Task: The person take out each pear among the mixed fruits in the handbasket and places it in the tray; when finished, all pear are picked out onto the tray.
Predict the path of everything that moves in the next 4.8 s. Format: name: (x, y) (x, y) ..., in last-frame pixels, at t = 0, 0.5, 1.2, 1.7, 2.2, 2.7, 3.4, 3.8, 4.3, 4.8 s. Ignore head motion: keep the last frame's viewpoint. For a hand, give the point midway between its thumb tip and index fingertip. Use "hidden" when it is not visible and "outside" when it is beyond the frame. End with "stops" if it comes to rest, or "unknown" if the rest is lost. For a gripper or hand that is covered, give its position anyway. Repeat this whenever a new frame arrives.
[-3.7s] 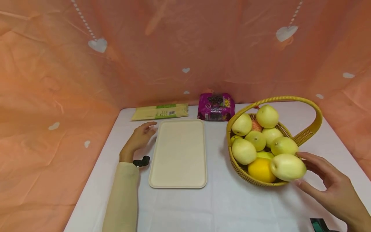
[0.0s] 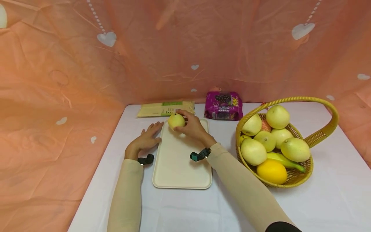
right hand: (173, 120) (169, 121) (173, 121) (187, 145) (244, 163) (302, 159) (296, 153) (289, 149) (291, 149) (289, 145)

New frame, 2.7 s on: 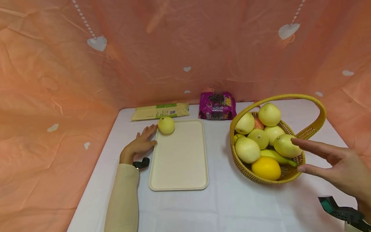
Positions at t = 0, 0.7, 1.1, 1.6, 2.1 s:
right hand: (294, 155) (289, 149) (281, 146) (283, 146) (281, 142)

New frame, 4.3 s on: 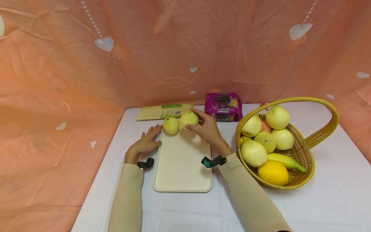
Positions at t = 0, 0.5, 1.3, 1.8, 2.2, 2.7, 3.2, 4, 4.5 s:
right hand: (186, 117) (187, 122) (185, 122) (183, 121) (184, 134) (237, 162) (274, 164) (257, 153) (250, 152)

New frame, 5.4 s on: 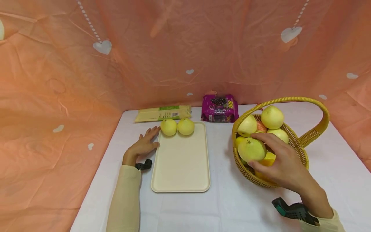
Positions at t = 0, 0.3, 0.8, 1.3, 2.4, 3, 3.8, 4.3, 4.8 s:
pale yellow pear: (252, 150) (234, 144) (192, 140) (173, 139) (167, 143) stops
right hand: (246, 151) (229, 145) (187, 142) (168, 141) (163, 142) (166, 140) (221, 155) (269, 149) (270, 144)

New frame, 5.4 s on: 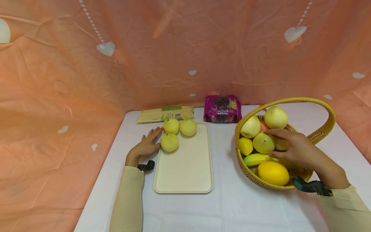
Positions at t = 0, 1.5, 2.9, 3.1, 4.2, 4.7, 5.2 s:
pale yellow pear: (264, 143) (275, 144) (213, 136) (203, 134) (189, 140) stops
right hand: (264, 144) (274, 142) (212, 136) (201, 134) (186, 138) stops

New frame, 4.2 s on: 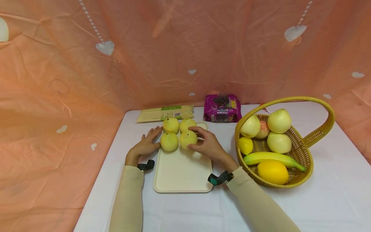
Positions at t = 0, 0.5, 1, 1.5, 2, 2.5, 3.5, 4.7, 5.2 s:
pale yellow pear: (279, 121) (279, 121) (279, 121) (279, 121) (279, 121) (279, 121) (279, 121) (267, 138) (239, 138)
right hand: (186, 137) (185, 138) (186, 138) (202, 153) (260, 148) (282, 127) (277, 117) (268, 137) (238, 138)

